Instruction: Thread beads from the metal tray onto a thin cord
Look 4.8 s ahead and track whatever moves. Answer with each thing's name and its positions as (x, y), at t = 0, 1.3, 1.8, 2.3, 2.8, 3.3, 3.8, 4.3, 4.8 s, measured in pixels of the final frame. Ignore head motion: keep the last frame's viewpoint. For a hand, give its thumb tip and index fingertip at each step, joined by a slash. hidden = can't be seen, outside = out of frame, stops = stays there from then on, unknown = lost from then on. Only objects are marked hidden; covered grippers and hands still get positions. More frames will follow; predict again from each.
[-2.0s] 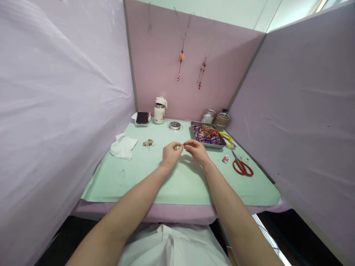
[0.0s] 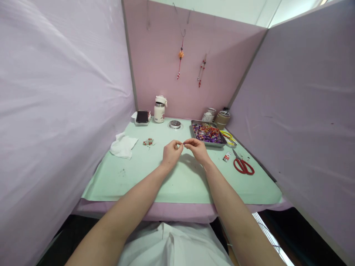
right hand: (185, 145)/(185, 143) (184, 144)/(183, 143) (197, 140)/(195, 136) (214, 162)/(213, 164) (215, 156)/(213, 157) (213, 161)/(212, 163) (192, 141)/(191, 140) (185, 143)/(185, 144) (184, 144)/(183, 145)

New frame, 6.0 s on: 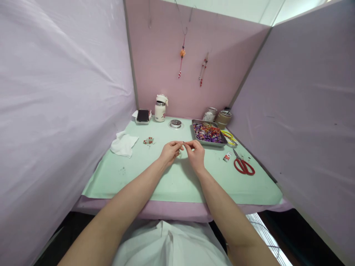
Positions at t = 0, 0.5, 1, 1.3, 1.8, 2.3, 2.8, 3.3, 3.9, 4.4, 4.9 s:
thin cord with small charm: (181, 152) (182, 152) (182, 152) (182, 152) (181, 152) (181, 152) (181, 153) (180, 152) (182, 153) (181, 155) (182, 163)
purple bead: (183, 143) (185, 142) (183, 142) (184, 142) (184, 142) (182, 142) hidden hidden (184, 155) (183, 158) (181, 159)
left hand: (184, 142)/(183, 144) (186, 143)/(185, 141) (184, 142)/(183, 141) (185, 143)/(184, 142) (185, 144)/(184, 143) (182, 143)/(184, 145) (178, 142)/(181, 144) (180, 142)/(181, 144) (177, 138)/(178, 137) (180, 141)/(178, 135) (185, 148)/(186, 140)
right hand: (186, 143)/(185, 146) (187, 142)/(187, 143) (187, 143)/(186, 144) (187, 143)/(186, 144) (187, 143)/(186, 145) (186, 143)/(186, 145) (193, 146)/(192, 148) (182, 146)/(181, 144) (192, 140)/(190, 140) (194, 140)/(187, 144) (187, 144)/(186, 144)

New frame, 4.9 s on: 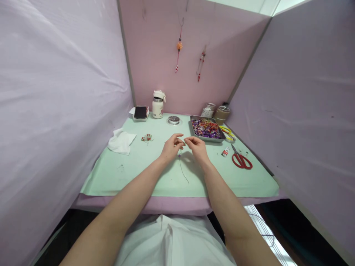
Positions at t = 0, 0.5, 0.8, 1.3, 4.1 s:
left hand: (183, 144)/(184, 136) (184, 144)/(184, 143) stops
right hand: (185, 140)/(184, 140) (186, 140)/(185, 141) (185, 140)/(185, 142) (186, 142)/(185, 145) (197, 123)/(196, 122)

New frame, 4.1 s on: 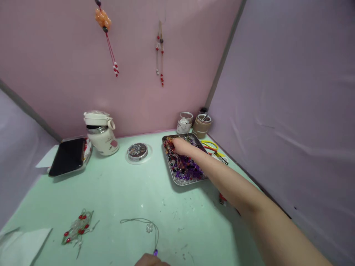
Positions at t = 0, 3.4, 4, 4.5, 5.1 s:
thin cord with small charm: hidden hidden hidden (151, 231) outside
right hand: (174, 150)/(173, 147) (191, 149)/(192, 150) (183, 168)/(181, 169) (178, 177)/(176, 180) (187, 169)/(187, 167)

